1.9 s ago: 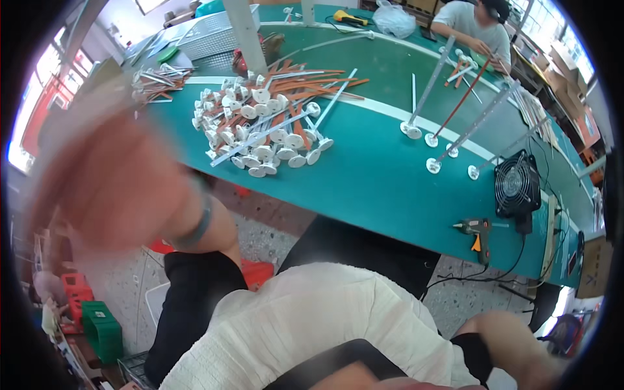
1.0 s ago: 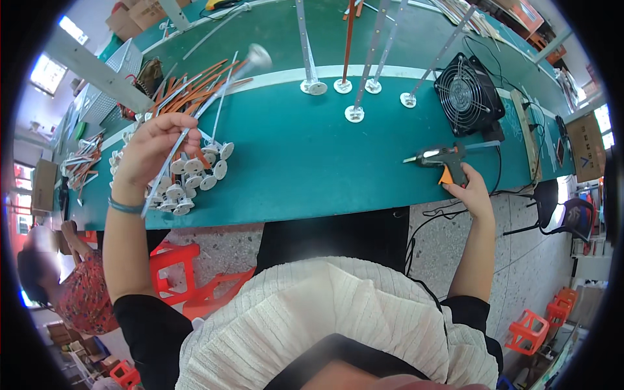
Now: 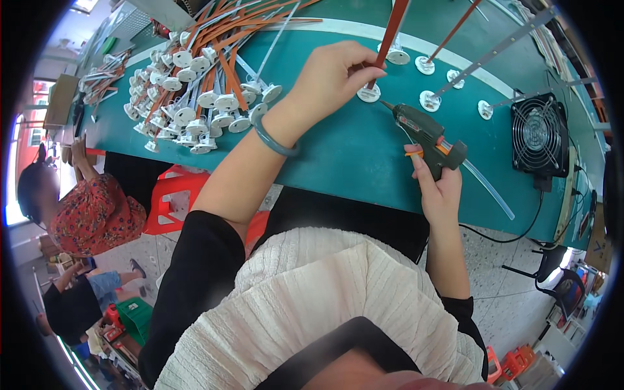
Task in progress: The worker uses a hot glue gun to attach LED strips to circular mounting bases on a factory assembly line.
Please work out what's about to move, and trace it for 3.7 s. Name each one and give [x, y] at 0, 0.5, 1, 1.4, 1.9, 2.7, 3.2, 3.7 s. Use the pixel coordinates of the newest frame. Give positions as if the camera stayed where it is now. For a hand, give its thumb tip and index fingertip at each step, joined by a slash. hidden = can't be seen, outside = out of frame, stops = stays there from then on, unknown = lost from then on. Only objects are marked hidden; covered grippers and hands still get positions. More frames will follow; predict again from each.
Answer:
dark hot glue gun with orange trigger: [429, 138] [420, 135] [416, 133] [415, 132] [416, 132] [416, 136] [426, 142] [423, 141]
orange-backed LED strip on round white base: [388, 41] [401, 40] [406, 41] [408, 42] [406, 42] [407, 44] [390, 44] [407, 52]
left hand: [378, 71]/[377, 62] [379, 81]/[377, 75] [379, 82]/[378, 76] [382, 85]/[376, 78] [382, 84]/[376, 78] [383, 84]/[378, 78] [376, 86]/[381, 82] [382, 91]/[392, 85]
right hand: [417, 160]/[420, 141] [409, 156]/[412, 139] [403, 151]/[406, 145] [402, 149]/[408, 146] [402, 150]/[409, 148] [402, 153]/[408, 146] [413, 161]/[415, 148] [411, 159]/[411, 149]

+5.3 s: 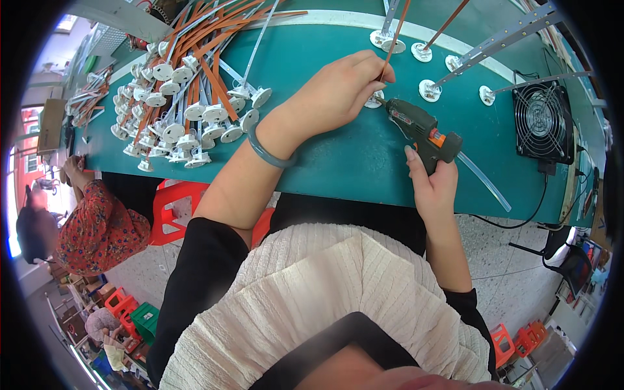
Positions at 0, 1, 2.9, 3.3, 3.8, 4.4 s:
dark hot glue gun with orange trigger: [423, 133] [421, 135] [464, 147] [463, 146] [445, 148] [406, 137]
orange-backed LED strip on round white base: [394, 41] [392, 40] outside stops
orange-backed LED strip on round white base: [256, 45] [256, 45] [256, 45] [253, 32] [330, 32] [374, 44]
left hand: [379, 85]/[386, 79] [378, 85]/[386, 79] [80, 91]/[80, 85] [255, 47]/[239, 44] [342, 81]/[339, 73] [356, 93]/[353, 86]
right hand: [409, 150]/[414, 146] [408, 153]/[412, 152] [461, 167]/[448, 149] [460, 164]/[451, 149] [436, 171]/[432, 153] [396, 160]/[396, 144]

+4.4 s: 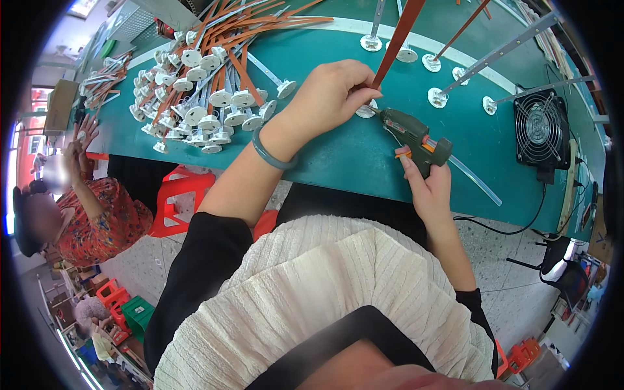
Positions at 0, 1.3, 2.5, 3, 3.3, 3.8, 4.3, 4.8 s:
dark hot glue gun with orange trigger: [415, 138] [410, 134] [442, 139] [437, 140] [431, 141] [418, 132] stops
orange-backed LED strip on round white base: [392, 51] [386, 50] [384, 8] [369, 56] [377, 69] [374, 76] [362, 83] [367, 87]
left hand: [373, 94]/[371, 87] [374, 92]/[370, 85] [369, 90]/[374, 85] [359, 100]/[355, 62] [376, 85]/[373, 75] [379, 87]/[372, 79] stops
right hand: [406, 159]/[406, 144] [402, 153]/[407, 150] [428, 153]/[423, 144] [427, 155]/[423, 139] [418, 160]/[419, 144] [405, 149]/[409, 134] [402, 146]/[407, 139] [405, 146]/[409, 141]

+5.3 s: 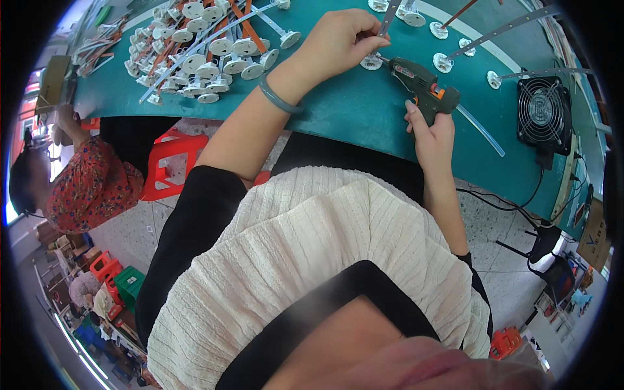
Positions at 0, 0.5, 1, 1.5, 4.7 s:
dark hot glue gun with orange trigger: [423, 88] [417, 88] [476, 105] [496, 144] [496, 144]
orange-backed LED strip on round white base: [387, 19] outside outside stops
left hand: [387, 42]/[378, 34] [388, 43]/[383, 35] [377, 40]/[369, 11] [360, 26]/outside unknown
right hand: [409, 103]/[412, 99] [406, 99]/[415, 89] [481, 115]/[467, 122] [554, 194]/[551, 185] unknown

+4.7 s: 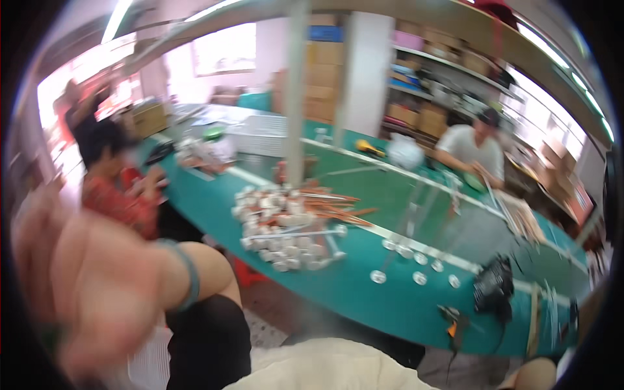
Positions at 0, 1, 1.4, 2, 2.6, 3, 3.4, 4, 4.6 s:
orange-backed LED strip on round white base: [399, 241] [399, 241] [399, 241] [399, 233] [401, 234] [444, 248] [462, 245] [462, 245] [470, 258]
right hand: [551, 316]/[550, 310] [390, 330]/[395, 330] [384, 316]/[387, 318] [384, 261]/[384, 260] [385, 262]/[384, 260] [422, 276]/[423, 275] [447, 262]/[447, 263] [447, 264]/[452, 258] [449, 280]/[448, 276]

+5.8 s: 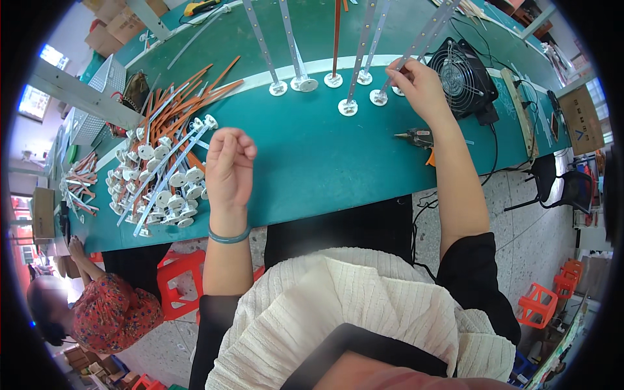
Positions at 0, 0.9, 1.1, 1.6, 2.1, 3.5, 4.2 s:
dark hot glue gun with orange trigger: [422, 139] [423, 146] [427, 145] [427, 150] [427, 150] [336, 137] [325, 142]
orange-backed LED strip on round white base: [170, 173] [170, 173] [170, 173] [161, 165] [270, 88] [294, 76] [296, 76]
left hand: [225, 137]/[233, 134] [224, 253]/[217, 252] [155, 213]/[142, 198] [123, 189]/[120, 186] [215, 95]/[193, 37] [292, 124]/[288, 125] [292, 121]/[288, 122]
right hand: [390, 72]/[391, 68] [443, 144]/[441, 131] [447, 149]/[448, 144] [393, 153]/[395, 145] [254, 132]/[249, 119] [350, 159]/[348, 140] [337, 162]/[340, 150]

